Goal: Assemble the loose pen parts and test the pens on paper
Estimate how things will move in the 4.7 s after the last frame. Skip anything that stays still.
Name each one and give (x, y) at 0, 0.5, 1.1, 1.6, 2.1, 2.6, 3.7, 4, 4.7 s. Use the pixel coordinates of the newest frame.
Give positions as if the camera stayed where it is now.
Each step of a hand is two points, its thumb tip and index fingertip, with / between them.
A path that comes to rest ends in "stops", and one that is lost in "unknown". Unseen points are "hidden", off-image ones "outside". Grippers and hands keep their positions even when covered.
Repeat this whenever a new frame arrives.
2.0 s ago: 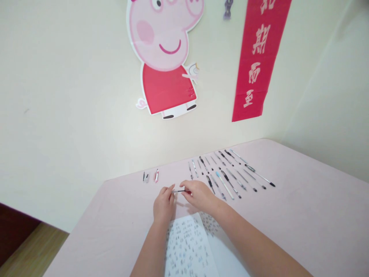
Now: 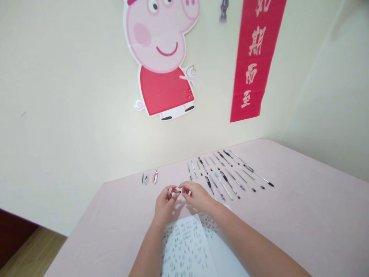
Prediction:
right hand: (184, 194)/(177, 189) (182, 193)/(180, 194) (184, 191)/(180, 191) (183, 193)/(179, 193) (183, 193)/(180, 193) (183, 193)/(183, 194) (183, 194)/(182, 194) (182, 193)/(186, 200) (183, 192)/(184, 197)

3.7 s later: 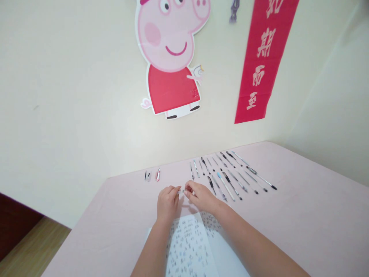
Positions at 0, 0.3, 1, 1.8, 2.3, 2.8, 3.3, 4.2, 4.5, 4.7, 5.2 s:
clear pen with black end: (180, 192) (181, 192) (181, 192) (182, 191) (182, 192) (183, 193) (184, 189) (183, 188) (183, 188) (184, 191) (194, 190)
black pen end plug: (184, 192) (185, 192) (184, 192) hidden hidden hidden hidden (186, 187) (185, 187) (188, 188) (196, 186)
left hand: (178, 194)/(182, 188) (178, 194)/(183, 189) (178, 194)/(182, 189) (178, 195)/(183, 189) (178, 195)/(183, 190) (178, 196)/(183, 189) (185, 195)/(185, 186) (180, 191)/(182, 187) (180, 190)/(183, 184) (186, 191)/(189, 186) (194, 195)/(193, 186)
right hand: (186, 192)/(185, 192) (185, 191)/(188, 198) (186, 190)/(187, 195) (186, 191)/(187, 197) (186, 191)/(188, 197) (186, 190)/(188, 197) (188, 188)/(189, 193) (189, 186)/(188, 193) (186, 193)/(183, 191) (186, 196)/(185, 198) (192, 197)/(190, 198)

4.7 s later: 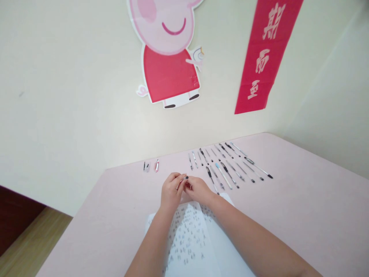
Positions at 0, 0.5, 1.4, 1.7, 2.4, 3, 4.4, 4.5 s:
clear pen with black end: (183, 180) (192, 179) (226, 195) (229, 199) (235, 201) stops
black pen end plug: (187, 178) (195, 175) (242, 184) (242, 192) (245, 195) stops
left hand: (184, 180)/(188, 175) (192, 184)/(192, 176) (195, 200)/(205, 201) (195, 201)/(205, 202) (202, 208)/(215, 212) (204, 210)/(217, 214) stops
right hand: (184, 185)/(183, 187) (190, 186)/(188, 187) (220, 193)/(218, 199) (217, 201)/(219, 206) (225, 210)/(223, 211) stops

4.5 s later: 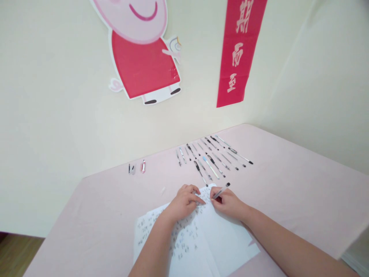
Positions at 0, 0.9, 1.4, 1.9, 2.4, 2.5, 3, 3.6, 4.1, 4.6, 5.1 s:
clear pen with black end: (221, 191) (223, 188) (223, 186) (221, 184) (223, 185) (223, 184) (220, 183) (214, 187) (214, 186) stops
black pen end plug: (228, 185) (233, 182) (232, 178) (231, 179) (236, 182) (237, 182) (234, 182) (231, 186) (230, 185) stops
small clear pen cap: (163, 189) (163, 187) (164, 186) (175, 182) (188, 185) (189, 186) (192, 187) (195, 190) (194, 190) (194, 188) (192, 187)
left hand: (193, 203)/(206, 205) (178, 188)/(184, 187) (164, 189)/(164, 188) (176, 183)/(178, 181) (191, 185)/(189, 184) (192, 186)/(190, 185) (194, 187)/(192, 186) (197, 191)/(195, 188) (198, 191)/(195, 189) (197, 190)/(194, 189) (194, 188)/(192, 187)
right hand: (215, 201)/(212, 202) (213, 196)/(212, 197) (213, 191)/(213, 195) (211, 191)/(211, 191) (214, 184)/(211, 189) (214, 183)/(211, 185) (214, 185)/(210, 184) (212, 187)/(205, 185) stops

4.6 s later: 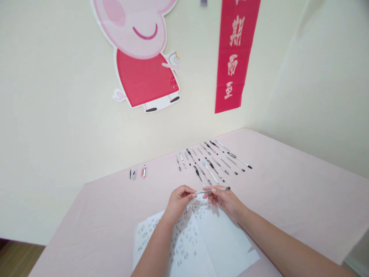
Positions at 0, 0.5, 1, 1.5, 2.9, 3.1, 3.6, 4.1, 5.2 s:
clear pen with black end: (213, 190) (211, 191) (206, 185) (195, 181) (194, 178) stops
small clear pen cap: (194, 194) (191, 192) (179, 187) (181, 188) (183, 190) (181, 189) (152, 177) hidden hidden
pink and white pen: (144, 172) (144, 172) (144, 172) (144, 172) (144, 172) (144, 172) (144, 172) (146, 168) (152, 172)
left hand: (197, 196)/(194, 194) (193, 194)/(192, 192) (179, 186)/(179, 184) (180, 189)/(182, 186) (182, 190)/(185, 188) (180, 188)/(182, 185) (151, 179)/(151, 175) (148, 175)/(150, 174) (147, 177)/(150, 176)
right hand: (211, 190)/(204, 190) (210, 190)/(204, 189) (211, 190)/(205, 187) (199, 191)/(196, 191) (195, 201)/(192, 203) (195, 204)/(193, 208) (194, 203)/(192, 206) stops

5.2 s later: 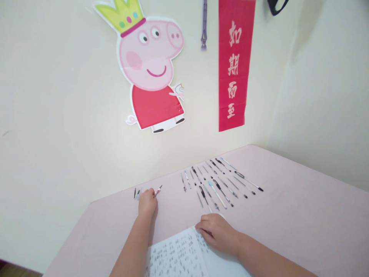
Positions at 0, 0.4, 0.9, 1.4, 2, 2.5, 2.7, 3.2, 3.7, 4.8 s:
pink and white pen: (157, 192) (158, 192) (158, 191) (160, 192) (162, 194) (169, 200) (174, 206) (179, 213) (181, 214) (179, 212)
short black ink refill: hidden hidden hidden hidden hidden hidden hidden (188, 208) (190, 212) (197, 202)
left hand: (152, 197)/(155, 196) (153, 195)/(155, 193) (155, 192)/(155, 195) (157, 196)/(159, 196) (159, 196)/(160, 197) (167, 204)/(168, 204) (173, 209)/(175, 208) (183, 215)/(182, 216) (185, 217)/(184, 217) (180, 214)/(181, 212)
right hand: (202, 229)/(198, 234) (202, 229)/(199, 235) (202, 229)/(199, 234) (201, 229)/(199, 235) (202, 228)/(199, 235) (203, 229)/(199, 236) (202, 228)/(197, 233) (196, 227)/(191, 211) (196, 226)/(190, 209) (209, 206)/(203, 197)

